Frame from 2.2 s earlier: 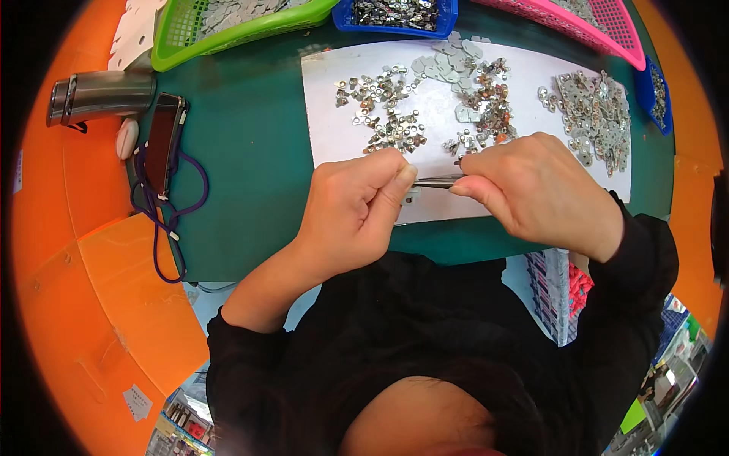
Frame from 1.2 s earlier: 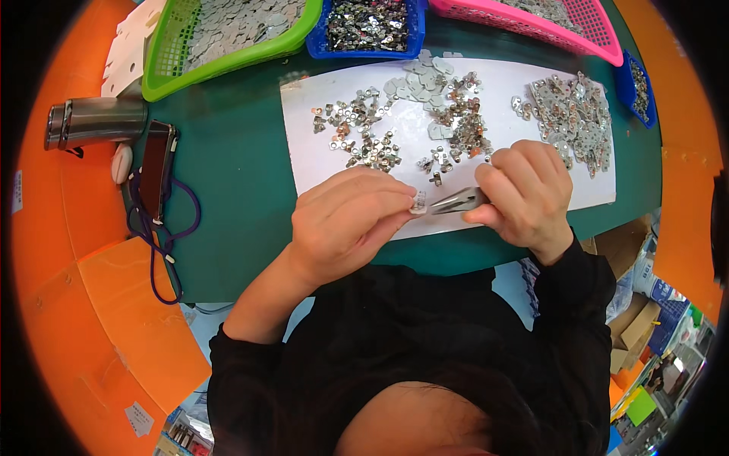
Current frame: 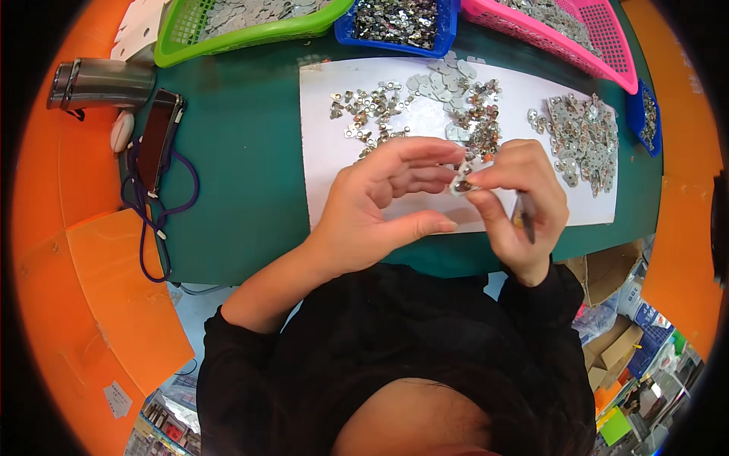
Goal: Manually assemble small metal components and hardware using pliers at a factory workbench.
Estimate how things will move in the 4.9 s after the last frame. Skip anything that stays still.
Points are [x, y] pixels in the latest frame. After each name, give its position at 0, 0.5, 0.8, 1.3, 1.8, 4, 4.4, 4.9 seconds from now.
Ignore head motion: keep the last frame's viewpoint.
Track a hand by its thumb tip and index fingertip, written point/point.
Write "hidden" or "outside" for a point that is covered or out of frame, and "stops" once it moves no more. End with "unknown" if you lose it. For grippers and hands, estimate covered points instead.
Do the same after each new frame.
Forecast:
yellow-handled needle-nose pliers: [523, 205] [493, 218] [500, 212] [592, 136] [547, 159] [469, 182] [463, 190] [453, 193]
small grey plate: [460, 182] [437, 189] [441, 183] [582, 120] hidden hidden hidden hidden
small grey plate: [456, 132] [456, 132] [456, 132] [456, 132] [462, 132] [407, 185] stops
small shiny metal clip: hidden hidden hidden hidden hidden [424, 169] [411, 187] [405, 181]
left hand: [448, 217]/[447, 145] [427, 211]/[435, 161] [420, 197]/[429, 157] [375, 129]/[370, 117] [453, 138]/[451, 129] [401, 192]/[399, 157] [403, 195]/[406, 161] [396, 189]/[397, 158]
right hand: [463, 189]/[478, 177] [442, 202]/[451, 194] [461, 196]/[458, 181] [577, 125]/[587, 122] [517, 146]/[521, 142] [459, 187]/[448, 168] [434, 191]/[433, 179] [443, 188]/[429, 173]

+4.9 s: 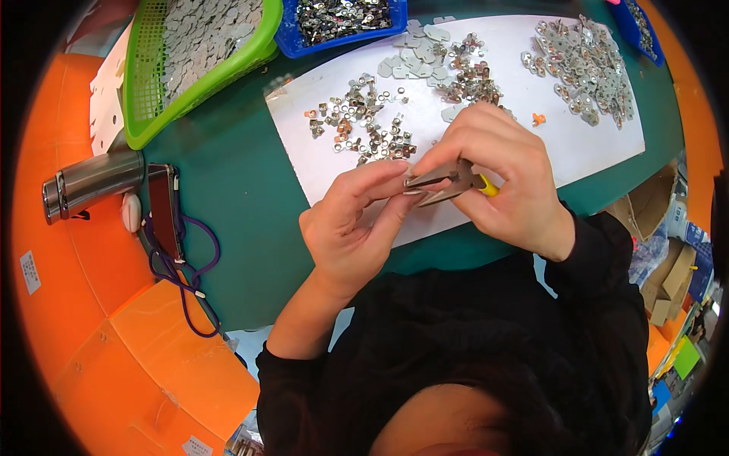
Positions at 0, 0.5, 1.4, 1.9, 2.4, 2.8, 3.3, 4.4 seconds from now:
yellow-handled needle-nose pliers: [465, 177] [474, 169] [445, 170] [441, 202] [442, 205] [432, 189] [458, 172] [461, 200]
small grey plate: [412, 192] [404, 183] [385, 184] [379, 200] [375, 202] [376, 194] [398, 198] [423, 222]
left hand: [405, 190]/[392, 158] [392, 178]/[394, 159] [382, 179]/[386, 169] [363, 181]/[368, 194] [373, 191]/[373, 200] [371, 183]/[374, 194] [392, 185]/[387, 194] [411, 221]/[398, 224]
right hand: [453, 174]/[431, 164] [433, 187]/[438, 154] [432, 194]/[453, 155] [444, 190]/[467, 221] [424, 183]/[470, 245] [434, 199]/[466, 201] [470, 185]/[500, 166] [467, 214]/[496, 175]

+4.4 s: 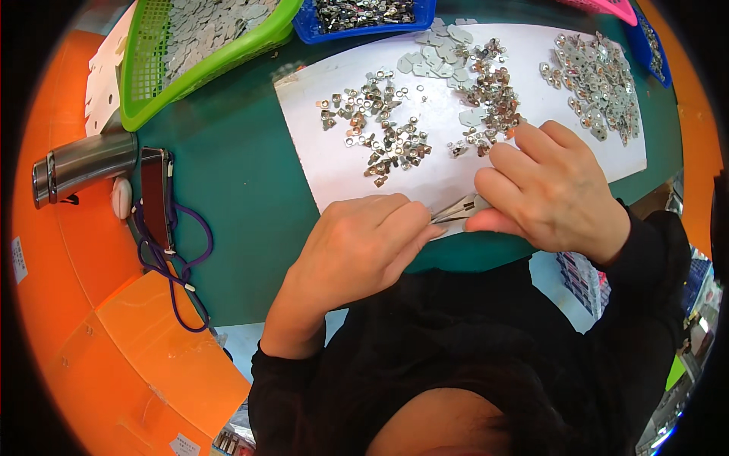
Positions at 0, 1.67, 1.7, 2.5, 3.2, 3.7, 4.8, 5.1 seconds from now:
yellow-handled needle-nose pliers: [473, 205] [480, 210] [482, 205] [473, 205] [467, 158] [457, 185] [446, 170] [461, 161]
small grey plate: [436, 226] [402, 185] [401, 186] [393, 184] [400, 186] [378, 180] [377, 166] [394, 173]
small shiny metal clip: hidden hidden hidden [387, 177] [378, 173] [373, 170] hidden hidden
small shiny metal clip: hidden [413, 188] [414, 188] [405, 173] [412, 176] [392, 172] [393, 167] [409, 175]
left hand: [421, 223]/[407, 226] [383, 176]/[403, 182] [382, 178]/[401, 179] [398, 181]/[399, 157] [391, 177]/[396, 158] [383, 176]/[389, 166] [377, 167]/[382, 168] [392, 174]/[397, 177]
right hand: [477, 220]/[509, 183] [427, 195]/[422, 178] [423, 193]/[419, 176] [435, 182]/[427, 150] [476, 144]/[461, 110] [469, 189]/[491, 193] [449, 184]/[479, 173] [476, 165]/[498, 152]

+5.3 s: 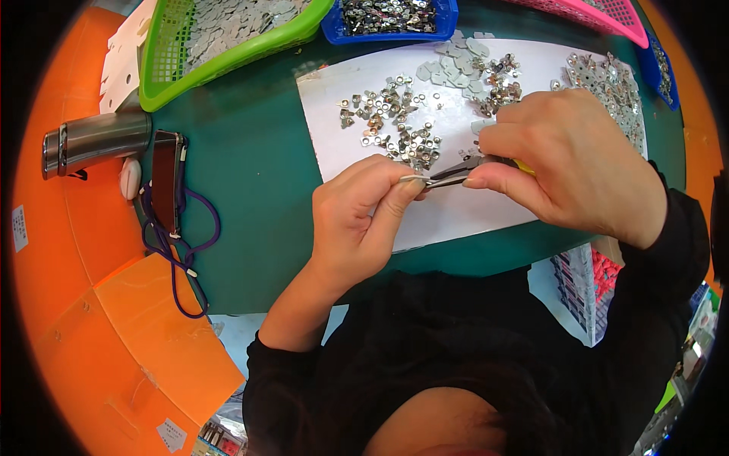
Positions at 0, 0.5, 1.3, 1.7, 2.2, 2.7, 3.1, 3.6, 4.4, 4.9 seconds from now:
yellow-handled needle-nose pliers: [476, 165] [470, 165] [603, 112] [555, 101] [476, 80] [478, 100] [452, 149] [615, 128] [577, 131] [572, 126]
small grey plate: hidden hidden hidden hidden hidden hidden [407, 165] [388, 167] [370, 144] [402, 156]
left hand: [413, 180]/[415, 186] [413, 180]/[417, 189] [407, 175]/[421, 169] [401, 170]/[411, 166] [385, 150]/[380, 150] [396, 157]/[392, 147] [403, 178]/[397, 149] [377, 160]/[372, 159] [359, 154]/[371, 129] [378, 164]/[399, 141]
right hand: [491, 177]/[515, 156] [484, 179]/[513, 158] [611, 120]/[620, 128] [545, 100]/[549, 90] [476, 85]/[478, 64] [477, 106]/[472, 92] [435, 161]/[438, 152] [588, 125]/[586, 120] [564, 131]/[567, 116] [547, 128]/[543, 114]

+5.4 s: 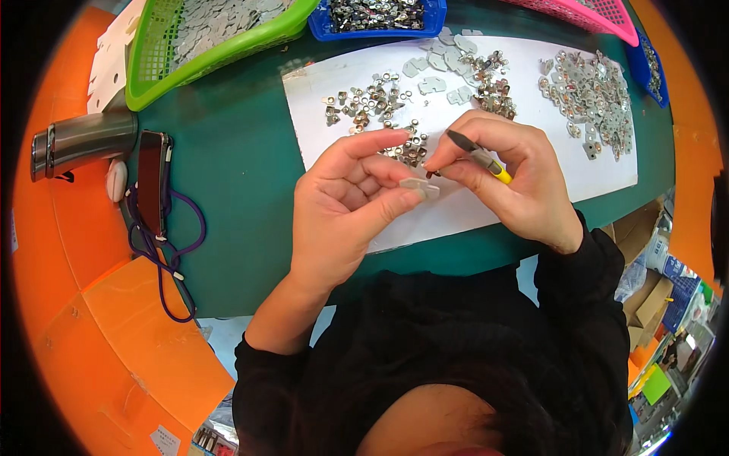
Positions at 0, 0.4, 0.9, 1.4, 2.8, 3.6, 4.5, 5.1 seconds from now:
yellow-handled needle-nose pliers: [481, 156] [468, 185] [463, 191] [478, 171] [450, 176] [457, 199] [472, 184] [469, 183]
small grey plate: [419, 188] [417, 199] [419, 196] [422, 194] [401, 168] [403, 192] [414, 196] [420, 207]
small shiny metal clip: [432, 174] [430, 177] [429, 181] [427, 185] [407, 176] hidden [416, 188] hidden
left hand: [407, 194]/[399, 135] [423, 192]/[414, 146] [421, 193]/[416, 154] [411, 192]/[411, 174] [394, 173]/[403, 163] [393, 184]/[391, 193] [398, 186]/[392, 191] [408, 202]/[404, 206]
right hand: [453, 173]/[444, 168] [473, 195]/[448, 183] [473, 189]/[441, 185] [438, 196]/[440, 172] [429, 199]/[450, 170] [462, 193]/[482, 240] [488, 197]/[505, 188] [490, 193]/[513, 176]

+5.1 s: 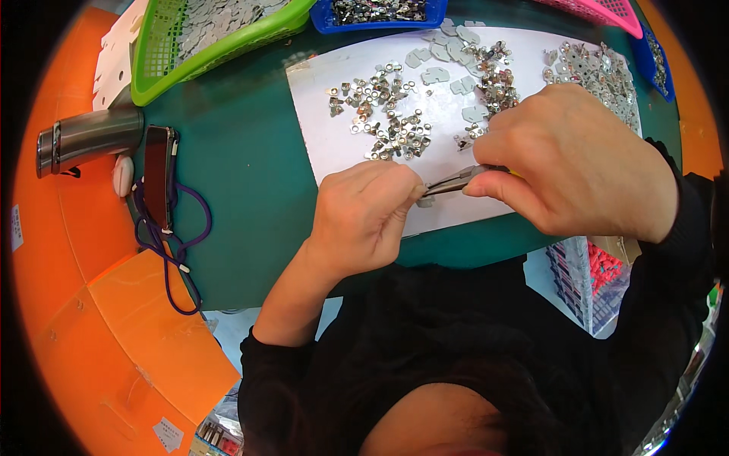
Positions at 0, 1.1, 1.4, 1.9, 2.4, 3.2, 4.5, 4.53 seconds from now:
yellow-handled needle-nose pliers: [473, 174] [433, 144] [460, 127] [458, 111] [454, 110] [454, 113] [471, 96] [469, 94]
small grey plate: [424, 198] [328, 144] [365, 142] [377, 141] stops
left hand: [411, 194]/[407, 198] [300, 147]/[320, 132] [328, 142]/[366, 140] [351, 131]/[390, 141] [349, 132]/[389, 138] [344, 133]/[382, 143] [340, 126]/[381, 130] [343, 129]/[384, 133]
right hand: [493, 184]/[517, 167] [449, 138]/[430, 123] [455, 133]/[443, 118] [430, 118]/[437, 111] [429, 116]/[441, 112] [428, 123]/[436, 113] [425, 117]/[423, 113] [420, 120]/[417, 116]

